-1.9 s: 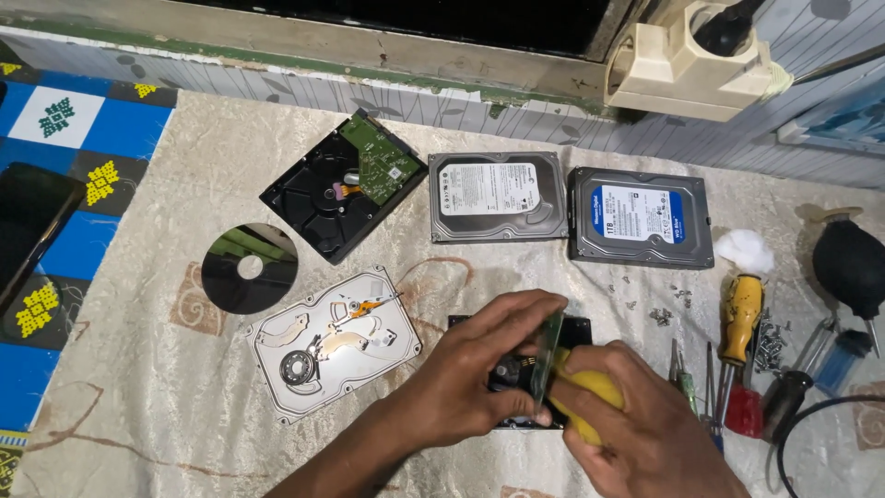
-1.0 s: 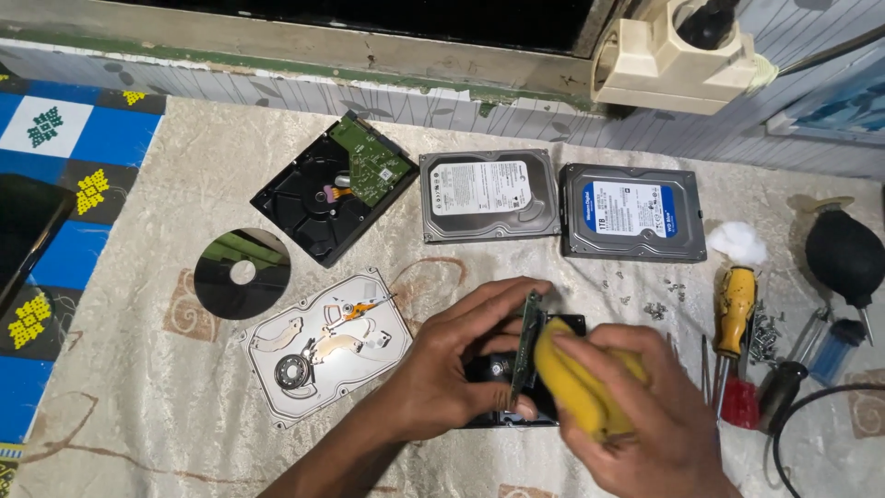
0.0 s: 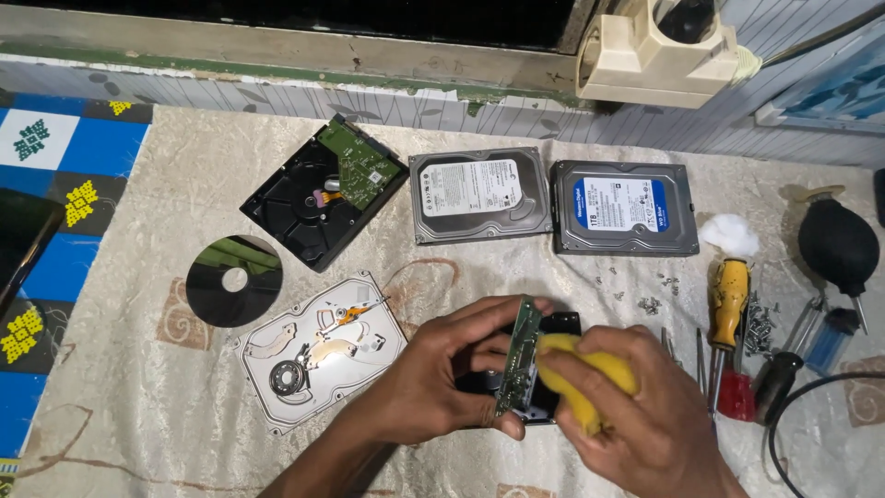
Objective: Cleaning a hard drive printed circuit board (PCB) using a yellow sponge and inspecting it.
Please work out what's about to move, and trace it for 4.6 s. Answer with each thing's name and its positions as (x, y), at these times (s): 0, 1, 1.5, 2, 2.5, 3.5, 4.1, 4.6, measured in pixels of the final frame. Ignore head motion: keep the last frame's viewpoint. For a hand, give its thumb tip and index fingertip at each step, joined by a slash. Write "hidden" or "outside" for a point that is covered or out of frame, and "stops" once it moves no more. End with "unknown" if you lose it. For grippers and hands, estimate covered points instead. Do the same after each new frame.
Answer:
green circuit board: (520, 360) (500, 347) (510, 370) (480, 315) (477, 309) (537, 380) (544, 391) (537, 380)
yellow sponge: (585, 376) (626, 397) (634, 391) (624, 385) (622, 383) (602, 424) stops
left hand: (528, 440)/(548, 306) (489, 432)/(528, 290) (485, 460)/(549, 314) (426, 292)/(520, 294) (416, 283)/(523, 300) (541, 450)/(525, 304) (557, 454)/(529, 324) (538, 452)/(530, 308)
right hand: (560, 396)/(551, 358) (633, 388)/(597, 366) (627, 399)/(612, 352) (616, 393)/(603, 350) (609, 400)/(603, 346) (569, 381)/(541, 391) (576, 387)/(528, 390) (573, 389)/(544, 402)

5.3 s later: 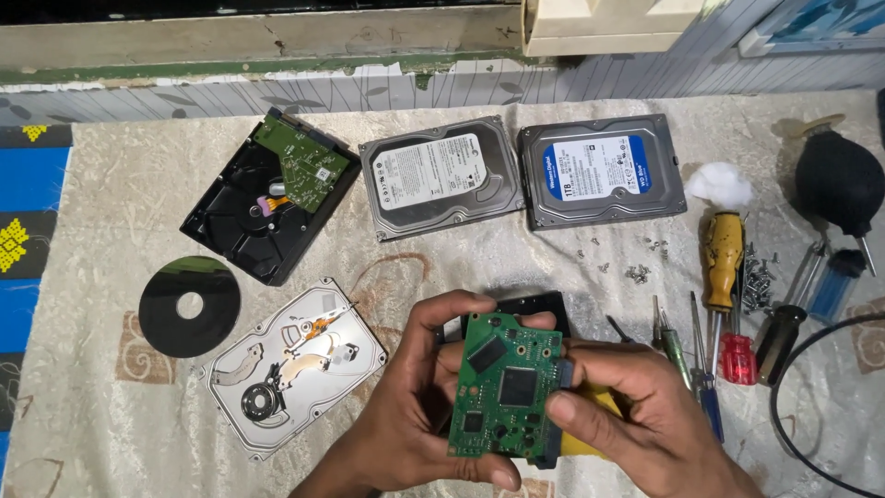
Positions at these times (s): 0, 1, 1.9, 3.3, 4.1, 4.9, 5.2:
green circuit board: (510, 389) (494, 381) (503, 350) (525, 403) (493, 398) (510, 412) (484, 364)
yellow sponge: (586, 429) (578, 436) (589, 397) (610, 400) (582, 413) (598, 398) (577, 428)
left hand: (503, 488)/(494, 312) (490, 469)/(480, 297) (446, 321)/(542, 354) (478, 367)/(576, 416) (488, 487)/(509, 329) (517, 488)/(517, 334) (506, 407)/(474, 331)
right hand: (549, 398)/(527, 411) (550, 390)/(533, 415) (534, 366)/(544, 340) (568, 365)/(560, 382) (548, 382)/(534, 386) (539, 399)/(537, 378) (518, 476)/(512, 357)

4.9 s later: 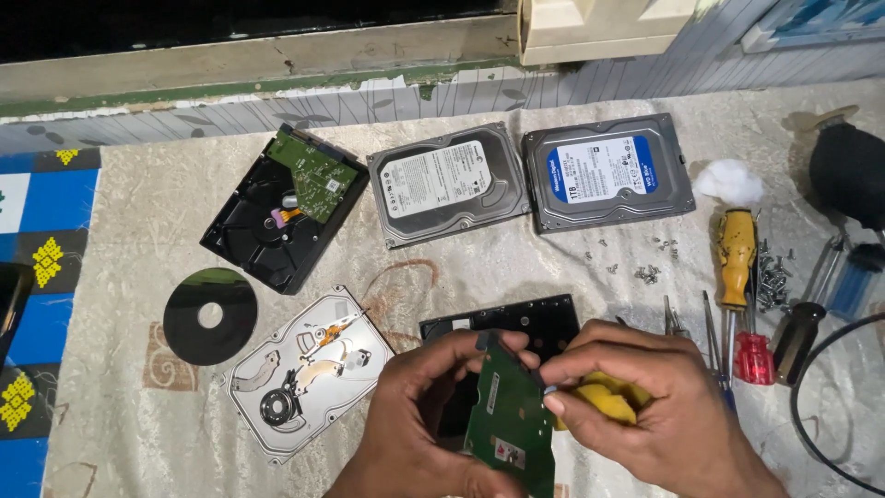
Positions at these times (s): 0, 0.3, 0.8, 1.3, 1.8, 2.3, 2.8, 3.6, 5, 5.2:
green circuit board: (510, 415) (485, 368) (520, 329) (519, 342) (501, 357) (471, 392) (460, 408) (515, 336) (501, 339) (493, 340)
yellow sponge: (600, 401) (579, 431) (575, 406) (569, 407) (547, 406) (536, 365) (537, 368) (544, 406) (529, 406) (522, 411)
left hand: (511, 489)/(517, 338) (505, 411)/(476, 336) (482, 358)/(481, 370) (498, 375)/(478, 393) (492, 370)/(499, 385) (485, 380)/(497, 353) (480, 381)/(494, 353) (493, 362)/(492, 346) (487, 357)/(475, 347) (479, 359)/(468, 348)
right hand: (542, 403)/(539, 381) (522, 479)/(513, 361) (570, 357)/(546, 381) (566, 369)/(538, 379) (540, 374)/(524, 375) (547, 397)/(502, 373) (516, 405)/(492, 383) (552, 364)/(525, 368) (534, 370)/(514, 370) (522, 375)/(501, 373)

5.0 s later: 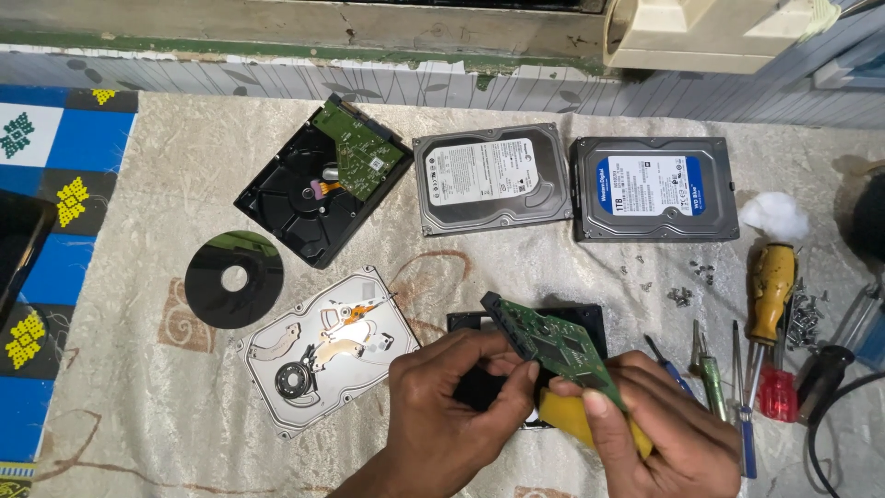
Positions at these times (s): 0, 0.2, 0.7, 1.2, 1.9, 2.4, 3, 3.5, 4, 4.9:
green circuit board: (550, 346) (542, 346) (518, 379) (511, 410) (539, 432) (540, 430) (531, 420) (526, 396) (583, 354) (579, 350)
yellow sponge: (578, 418) (571, 422) (596, 461) (601, 473) (619, 418) (603, 368) (615, 430) (619, 436) (641, 413) (621, 409)
left hand: (531, 361)/(520, 351) (521, 363)/(512, 350) (533, 376)/(531, 343) (562, 442)/(569, 392) (537, 392)/(574, 363) (540, 400)/(564, 360) (558, 404)/(566, 381) (540, 403)/(542, 405) (546, 377)/(542, 386) (551, 393)/(537, 371)
right hand: (589, 383)/(563, 380) (577, 386)/(549, 381) (565, 414)/(543, 375) (560, 467)/(542, 416) (581, 393)/(571, 371) (574, 393)/(568, 364) (583, 386)/(567, 365) (576, 400)/(568, 366) (612, 378)/(632, 384) (609, 372)/(629, 396)

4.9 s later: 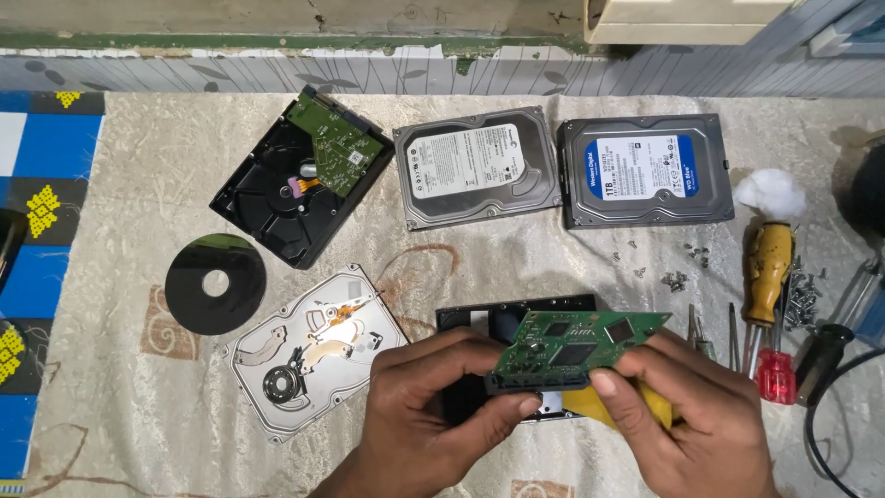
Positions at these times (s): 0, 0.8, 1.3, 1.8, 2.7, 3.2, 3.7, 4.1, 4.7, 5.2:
green circuit board: (570, 347) (571, 334) (574, 343) (574, 349) (561, 358) (540, 338) (533, 345) (529, 348) (537, 352) (539, 353)
yellow sponge: (615, 405) (613, 407) (616, 410) (616, 410) (635, 417) (561, 421) (555, 424) stops
left hand: (539, 396)/(525, 373) (536, 384)/(524, 368) (532, 380)/(520, 367) (530, 377)/(520, 363) (528, 402)/(516, 401) (504, 357)/(519, 360) (498, 371)/(519, 351) (498, 369)/(519, 338) (499, 364)/(511, 364) (497, 364)/(516, 365)
right hand: (602, 367)/(623, 391) (604, 367)/(635, 397) (600, 378)/(617, 395) (601, 379)/(620, 382) (628, 362)/(606, 361) (577, 372)/(564, 374) (570, 378)/(573, 367) (567, 380)/(571, 350) (579, 376)/(576, 348) (578, 377)/(580, 347)

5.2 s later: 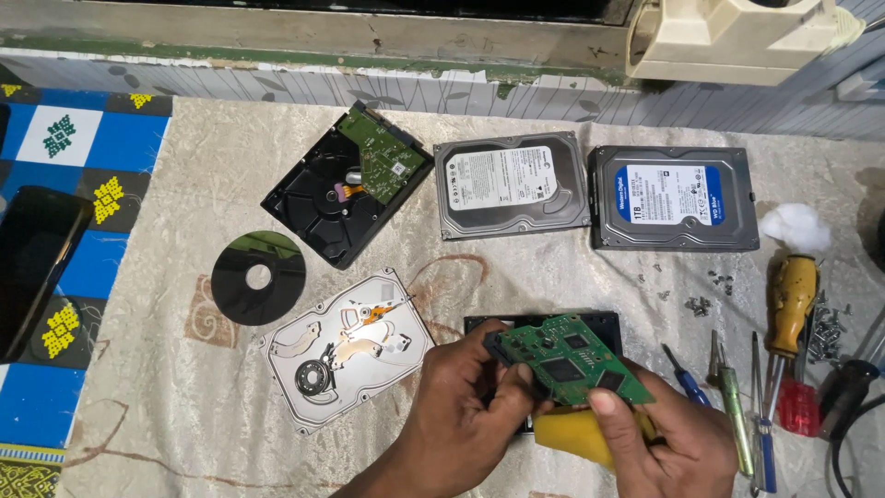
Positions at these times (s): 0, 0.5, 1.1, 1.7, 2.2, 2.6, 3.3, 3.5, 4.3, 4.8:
green circuit board: (566, 361) (581, 358) (565, 387) (567, 387) (578, 387) (580, 386) (580, 383) (580, 381) (563, 391) (564, 388)
yellow sponge: (575, 433) (586, 427) (582, 456) (573, 457) (579, 458) (582, 463) (576, 461) (574, 458) (560, 468) (559, 470)
left hand: (526, 368)/(544, 370) (531, 365)/(541, 355) (534, 369)/(533, 367) (534, 360)/(542, 358) (545, 378)/(553, 347) (536, 374)/(547, 349) (536, 367)/(541, 345) (537, 369)/(542, 348) (514, 360)/(519, 335) (518, 363)/(524, 329)
right hand: (602, 387)/(604, 360) (615, 385)/(623, 355) (573, 400)/(638, 444) (575, 401)/(590, 423) (581, 398)/(619, 454) (581, 402)/(600, 436) (581, 396)/(590, 419) (584, 399)/(586, 379) (562, 406)/(564, 374) (560, 406)/(564, 373)

